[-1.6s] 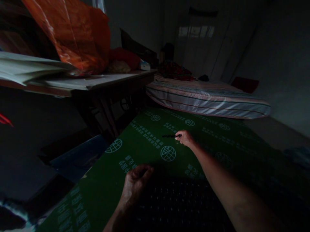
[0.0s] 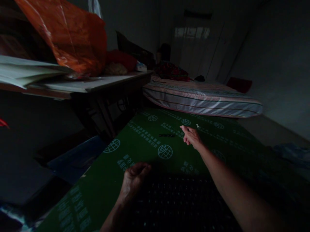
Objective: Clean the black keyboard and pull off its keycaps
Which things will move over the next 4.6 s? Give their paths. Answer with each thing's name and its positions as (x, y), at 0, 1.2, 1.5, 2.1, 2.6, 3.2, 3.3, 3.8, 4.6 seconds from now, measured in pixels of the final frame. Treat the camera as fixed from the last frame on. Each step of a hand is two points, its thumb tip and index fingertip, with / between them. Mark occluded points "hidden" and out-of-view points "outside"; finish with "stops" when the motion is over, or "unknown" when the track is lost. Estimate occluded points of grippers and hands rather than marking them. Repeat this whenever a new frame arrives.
wire keycap puller with black handle: (189, 130) (182, 165) (180, 167) (175, 171) (174, 169) (173, 171) (173, 170) (177, 169) (179, 171)
left hand: (152, 167)/(151, 169) (155, 172)/(156, 172) (155, 173)/(157, 172) (155, 173)/(157, 173) (160, 178)/(163, 175) (167, 180)/(169, 179) (167, 181)/(169, 181) (170, 180)/(171, 181) (169, 181)/(171, 178)
right hand: (182, 126)/(181, 128) (172, 168)/(176, 175) (171, 169)/(174, 176) (167, 175)/(171, 182) (167, 174)/(172, 182) (170, 175)/(170, 179) (171, 174)/(170, 177) (173, 172)/(171, 172) (169, 175)/(168, 176)

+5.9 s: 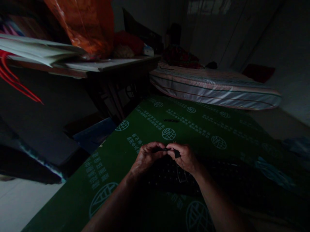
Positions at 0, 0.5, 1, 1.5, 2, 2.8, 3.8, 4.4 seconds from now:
wire keycap puller with black handle: (177, 153) (190, 134) (184, 124) (183, 123) (183, 122) (183, 122) (182, 122) (193, 119)
black keycap: (166, 150) (182, 132) (180, 122) stops
left hand: (167, 153)/(165, 150) (153, 141)/(152, 140) (149, 141)/(148, 143) stops
right hand: (168, 152)/(164, 151) (182, 134)/(181, 134) (180, 124)/(179, 124) (180, 124)/(178, 123) (180, 123)/(178, 122) (179, 123)/(178, 121) (179, 124)/(178, 121) (186, 117)/(186, 120)

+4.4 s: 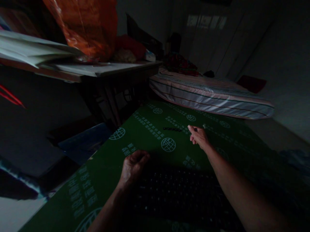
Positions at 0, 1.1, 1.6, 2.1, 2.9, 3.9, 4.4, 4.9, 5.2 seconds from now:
wire keycap puller with black handle: (195, 130) (198, 161) (195, 165) (194, 167) (186, 167) (190, 164) (190, 165) (193, 165) (196, 164)
left hand: (150, 156)/(149, 157) (153, 159)/(152, 159) (154, 159)/(152, 159) (153, 159)/(152, 159) (153, 160)/(153, 160) (168, 171)/(168, 165) (180, 174)/(180, 174) stops
right hand: (188, 127)/(188, 129) (186, 160)/(187, 167) (185, 163)/(184, 170) (182, 170)/(182, 171) (177, 173)/(179, 175) (180, 166)/(182, 172) (181, 166)/(181, 169) (184, 164)/(186, 172) (185, 163)/(187, 170)

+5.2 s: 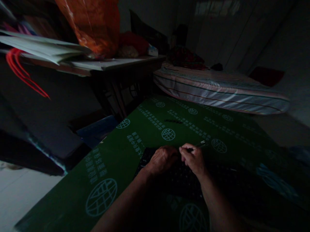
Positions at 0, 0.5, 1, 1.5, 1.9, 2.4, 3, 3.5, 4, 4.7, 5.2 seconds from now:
wire keycap puller with black handle: (189, 150) (192, 149) (197, 145) (186, 153) (185, 157) (186, 155) (190, 126) (187, 123) stops
black keycap: hidden hidden (175, 151) (174, 148) (173, 150) (174, 149) (185, 124) (181, 122) stops
left hand: (175, 157)/(177, 158) (175, 157)/(177, 156) (174, 152)/(175, 152) (175, 148)/(173, 149) (176, 151)/(173, 145) (176, 150)/(174, 145) (148, 134)/(146, 134) (149, 135)/(148, 136) stops
right hand: (180, 148)/(181, 155) (182, 147)/(184, 154) (190, 140)/(186, 135) (178, 150)/(174, 146) (175, 155)/(171, 151) (176, 154)/(173, 154) (186, 127)/(185, 126) (183, 125)/(182, 124) stops

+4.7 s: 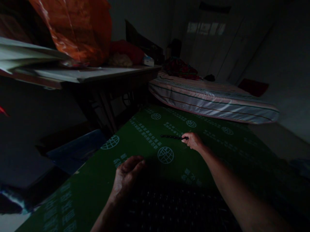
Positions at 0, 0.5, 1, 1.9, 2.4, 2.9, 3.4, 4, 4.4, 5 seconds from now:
wire keycap puller with black handle: (186, 138) (186, 138) (186, 138) (189, 137) (211, 158) (207, 181) (200, 185) (192, 188) (195, 186) (193, 184)
left hand: (147, 161)/(144, 161) (147, 161)/(144, 160) (147, 161)/(144, 160) (147, 161)/(144, 160) (150, 164)/(147, 161) (151, 166)/(148, 162) (151, 166)/(148, 162) (151, 166)/(149, 162) (151, 166)/(149, 162) (180, 192)/(184, 189)
right hand: (183, 141)/(181, 138) (182, 141)/(182, 139) (182, 141)/(182, 139) (183, 138)/(183, 135) (200, 155)/(197, 153) (192, 183)/(194, 184) (186, 183)/(190, 194) (181, 187)/(188, 200) (184, 186)/(186, 193) (183, 185)/(182, 190)

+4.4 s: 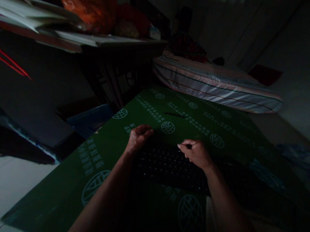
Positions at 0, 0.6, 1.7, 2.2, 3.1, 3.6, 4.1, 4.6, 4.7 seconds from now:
wire keycap puller with black handle: (188, 146) (186, 146) (189, 145) (190, 145) (194, 144) (193, 144) (194, 144) (197, 141) (197, 141)
left hand: (154, 131)/(152, 130) (176, 150)/(179, 149) (177, 150)/(178, 153) (176, 149)/(177, 152) (179, 150)/(180, 152) (178, 148)/(179, 151) (179, 148)/(181, 146) (181, 144)/(177, 143) (180, 143)/(177, 143)
right hand: (179, 146)/(181, 151) (179, 146)/(178, 149) (182, 143)/(182, 149) (182, 143)/(183, 149) (184, 143)/(185, 149) (184, 142)/(186, 150) (184, 141)/(183, 147) (191, 135)/(186, 128) (192, 134)/(186, 128)

